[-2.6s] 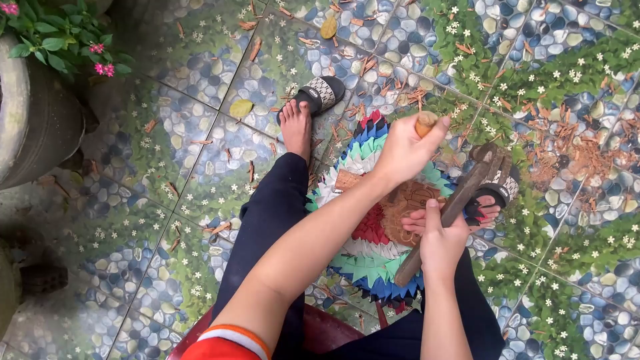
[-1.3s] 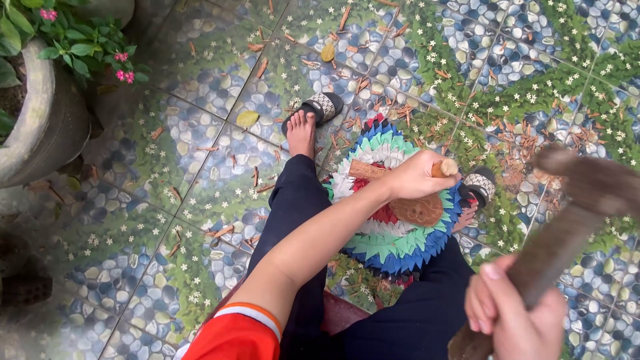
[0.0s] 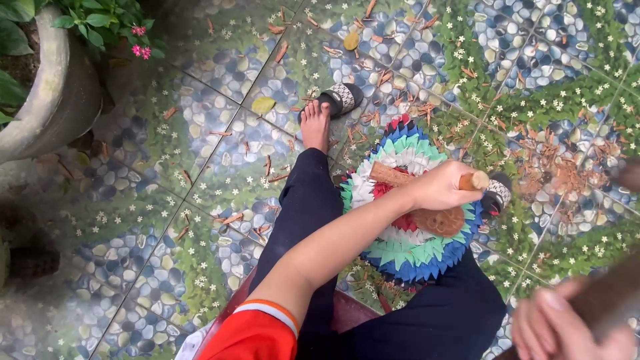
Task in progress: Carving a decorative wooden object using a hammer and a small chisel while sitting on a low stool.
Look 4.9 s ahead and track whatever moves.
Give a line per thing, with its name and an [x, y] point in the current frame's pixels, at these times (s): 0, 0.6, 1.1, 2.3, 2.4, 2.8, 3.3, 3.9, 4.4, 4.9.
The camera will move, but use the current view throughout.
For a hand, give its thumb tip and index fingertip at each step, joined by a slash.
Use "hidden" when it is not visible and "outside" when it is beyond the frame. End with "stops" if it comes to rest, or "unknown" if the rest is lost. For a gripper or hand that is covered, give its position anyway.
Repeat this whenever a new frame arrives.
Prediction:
claw hammer with wooden handle: [605, 298] [494, 200] [484, 196] stops
small chisel with wooden handle: [460, 184] [463, 181] [469, 143] [434, 136] [437, 135] [429, 185] [415, 190] [415, 193] [427, 136] [447, 160]
carved wooden piece: [428, 210] [430, 203] [427, 199] [423, 194] [424, 194] [428, 203] [428, 202] [428, 200] [423, 194] [427, 202]
left hand: [483, 195]/[462, 196] [492, 197]/[472, 210] [490, 142]/[474, 157] [456, 131]/[448, 145] [460, 134]/[453, 146] [424, 193]/[440, 185] [415, 196]/[430, 185] [415, 190]/[425, 193] [417, 130]/[474, 90] [477, 156]/[452, 176]
right hand: [542, 292]/[553, 342] [473, 187]/[462, 206] [464, 194]/[451, 202] stops

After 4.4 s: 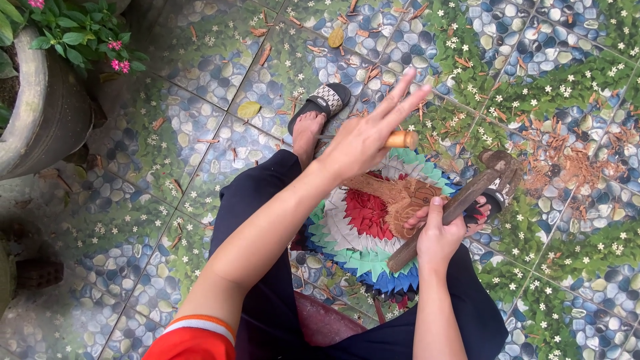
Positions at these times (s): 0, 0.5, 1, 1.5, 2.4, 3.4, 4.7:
claw hammer with wooden handle: [460, 201] [461, 202] [461, 201] [517, 276] outside [537, 289] [444, 206]
small chisel with wooden handle: [388, 140] [409, 166] [421, 182] [441, 195] [437, 193] [434, 190] [436, 197]
carved wooden piece: [402, 198] [406, 206] [401, 209] [408, 215] [408, 215] [408, 215] [399, 209]
left hand: [381, 133]/[428, 88] [441, 159]/[416, 182] [455, 192]/[429, 209] [460, 209]/[441, 211] [459, 207]/[439, 209] [455, 204]/[438, 207] [471, 209]/[458, 204]
right hand: [439, 199]/[432, 204] [441, 198]/[431, 205] [440, 197]/[429, 206] [461, 293]/[456, 292] [559, 357]/outside [464, 296]/[470, 301] [436, 202]/[430, 211]

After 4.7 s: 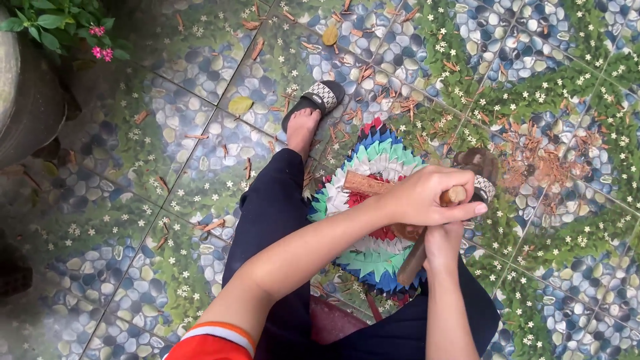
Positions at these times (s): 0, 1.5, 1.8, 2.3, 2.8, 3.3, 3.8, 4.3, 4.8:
claw hammer with wooden handle: [445, 205] [457, 207] [458, 206] [474, 209] [559, 318] [504, 262] [487, 229] [456, 206] [460, 209]
small chisel with wooden handle: [447, 198] [452, 148] [457, 174] [438, 178] [441, 192] [433, 191] [430, 180] [436, 157] [444, 158]
left hand: [481, 209]/[467, 205] [476, 137]/[462, 153] [487, 167]/[467, 177] [461, 183]/[447, 191] [467, 197]/[443, 202] [451, 200]/[438, 205] [455, 183]/[438, 190] [460, 153]/[447, 165] [466, 154]/[461, 160]
right hand: [437, 202]/[431, 210] [433, 204]/[429, 212] [434, 202]/[428, 212] [451, 207]/[438, 228] [485, 321]/[488, 348] [458, 287]/[459, 300] [452, 224]/[453, 239] [436, 202]/[429, 214] [439, 204]/[431, 216]

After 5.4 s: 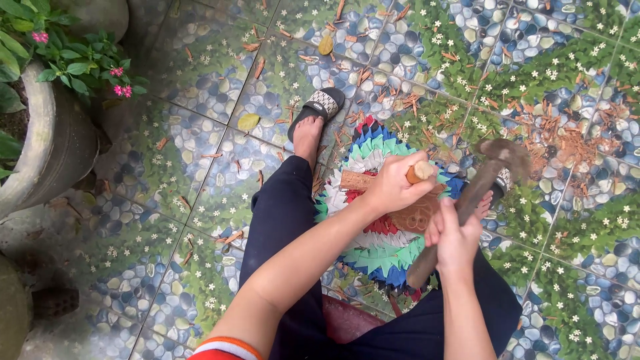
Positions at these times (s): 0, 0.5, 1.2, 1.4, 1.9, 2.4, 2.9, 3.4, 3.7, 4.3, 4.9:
claw hammer with wooden handle: [473, 195] [502, 267] [428, 218] [480, 205] [460, 187] [452, 190] [453, 194] [452, 197] [461, 192] stops
small chisel with wooden handle: [414, 177] [405, 174] [417, 157] [411, 146] [402, 147] [400, 173] [384, 152] [383, 164] [384, 158] [389, 166] [396, 170]
left hand: [433, 177]/[418, 181] [428, 172]/[411, 182] [437, 165]/[431, 168] [429, 138]/[412, 155] [425, 137]/[415, 152] [429, 165]/[406, 184] [403, 141]/[395, 167] [410, 154]/[395, 173] [404, 145]/[388, 167] [417, 157]/[398, 179] [424, 161]/[402, 183]
right hand: [448, 199]/[445, 215] [433, 290]/[434, 309] [402, 240]/[404, 251] [438, 216]/[438, 224] [438, 184]/[432, 199] [432, 182]/[423, 200] [435, 186]/[426, 202] [437, 188]/[430, 199] [439, 187]/[434, 198] [439, 186]/[434, 197] [440, 186]/[433, 202]

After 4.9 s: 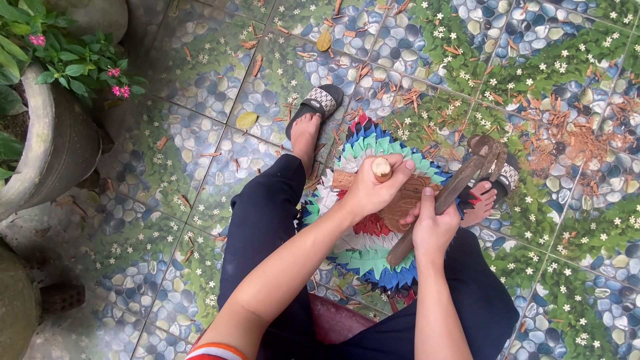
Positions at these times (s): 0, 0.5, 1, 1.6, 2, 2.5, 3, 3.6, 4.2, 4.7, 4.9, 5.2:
small chisel with wooden handle: [381, 172] [405, 169] [374, 161] [378, 192] [365, 188] [363, 188] [369, 162] [387, 167] [376, 178] [368, 174] [374, 174] [377, 182]
left hand: [410, 163]/[387, 185] [428, 167]/[411, 186] [407, 147]/[388, 176] [397, 216]/[397, 185] [384, 206]/[381, 188] [376, 202]/[378, 191] [375, 163]/[381, 100] [420, 162]/[393, 185] [424, 172]/[393, 204] [398, 158]/[380, 187] [400, 159]/[386, 189] [406, 163]/[388, 194]

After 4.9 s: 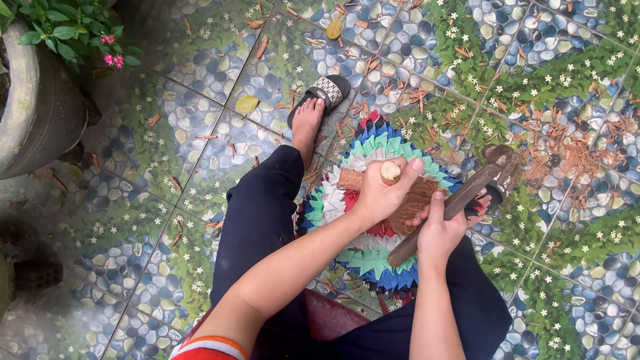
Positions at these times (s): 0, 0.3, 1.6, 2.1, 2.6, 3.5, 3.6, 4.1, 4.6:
small chisel with wooden handle: [390, 175] [394, 184] [454, 203] [462, 205] [456, 205] [429, 137] [429, 133] [437, 150] [422, 134]
left hand: [419, 162]/[401, 191] [427, 168]/[404, 197] [466, 202]/[467, 205] [469, 196]/[474, 200] [466, 201]/[470, 208] [449, 139]/[439, 154] [450, 137]/[440, 151] [456, 153]/[448, 168] [442, 138]/[434, 155]

